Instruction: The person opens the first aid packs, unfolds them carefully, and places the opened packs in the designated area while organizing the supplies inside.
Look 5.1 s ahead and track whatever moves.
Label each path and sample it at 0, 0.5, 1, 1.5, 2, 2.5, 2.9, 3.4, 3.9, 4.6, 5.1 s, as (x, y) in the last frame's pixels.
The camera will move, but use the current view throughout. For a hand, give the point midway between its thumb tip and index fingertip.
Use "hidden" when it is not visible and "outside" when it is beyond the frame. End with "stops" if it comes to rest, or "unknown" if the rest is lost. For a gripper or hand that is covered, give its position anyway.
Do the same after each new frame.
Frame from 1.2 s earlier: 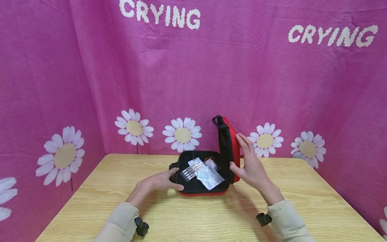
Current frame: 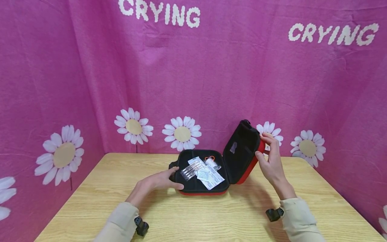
red first aid case: (219, 168) (221, 168) (226, 171) (224, 172) (223, 175) stops
right hand: (259, 143) (265, 148) (277, 156) (276, 171) (275, 181) (274, 178) (265, 167) (250, 165) (235, 165) (219, 166) (213, 168)

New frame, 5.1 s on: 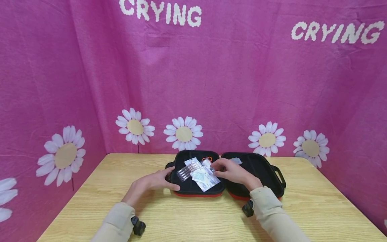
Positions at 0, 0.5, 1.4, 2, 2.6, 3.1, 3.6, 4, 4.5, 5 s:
small square white-blue wipe packet: (199, 175) (199, 175) (199, 175) (201, 178) (200, 177) (203, 171) (215, 164) (225, 159) (234, 158) (240, 158)
right hand: (215, 169) (209, 170) (203, 175) (205, 175) (204, 171) (207, 166) (218, 157) (228, 153) (236, 151) (243, 151)

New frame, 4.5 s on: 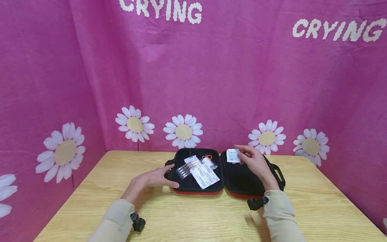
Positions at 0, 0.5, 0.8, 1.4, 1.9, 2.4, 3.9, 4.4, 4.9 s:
small square white-blue wipe packet: (233, 156) (239, 156) (244, 157) (251, 159) (256, 163) (260, 166) (260, 170) (252, 175) (248, 174)
right hand: (236, 149) (243, 150) (247, 150) (255, 152) (261, 155) (264, 157) (263, 162) (257, 168) (254, 167)

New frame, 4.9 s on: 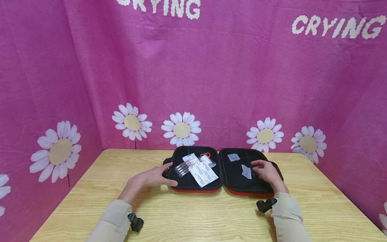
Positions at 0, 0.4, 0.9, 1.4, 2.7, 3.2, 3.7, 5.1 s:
small square white-blue wipe packet: (247, 172) (246, 173) (239, 172) (233, 173) stops
right hand: (252, 165) (254, 163) (250, 160) (247, 160) (243, 154) (235, 155) (228, 157) (215, 164)

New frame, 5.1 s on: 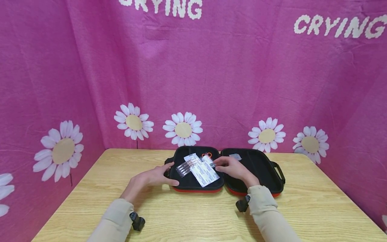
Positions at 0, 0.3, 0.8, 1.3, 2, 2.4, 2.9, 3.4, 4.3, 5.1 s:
large white printed sachet: (205, 173) (205, 173) (207, 173) (209, 167) (224, 159) (232, 158) (245, 159) (259, 159) (268, 165) (262, 168)
right hand: (216, 164) (215, 167) (215, 169) (218, 162) (233, 155) (241, 155) (253, 156) (266, 156) (274, 162) (261, 164)

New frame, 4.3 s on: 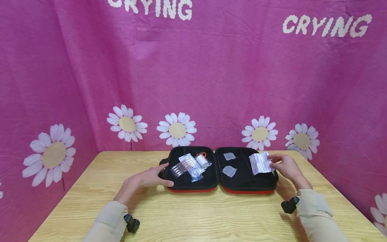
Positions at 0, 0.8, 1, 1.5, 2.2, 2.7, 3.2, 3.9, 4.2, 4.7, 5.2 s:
large white printed sachet: (261, 163) (256, 166) (254, 165) (254, 167) (245, 169) (244, 169) (241, 170) stops
right hand: (267, 160) (255, 162) (252, 161) (255, 163) (248, 165) (246, 163) (242, 163) (243, 162) (246, 161) (242, 163) (240, 166)

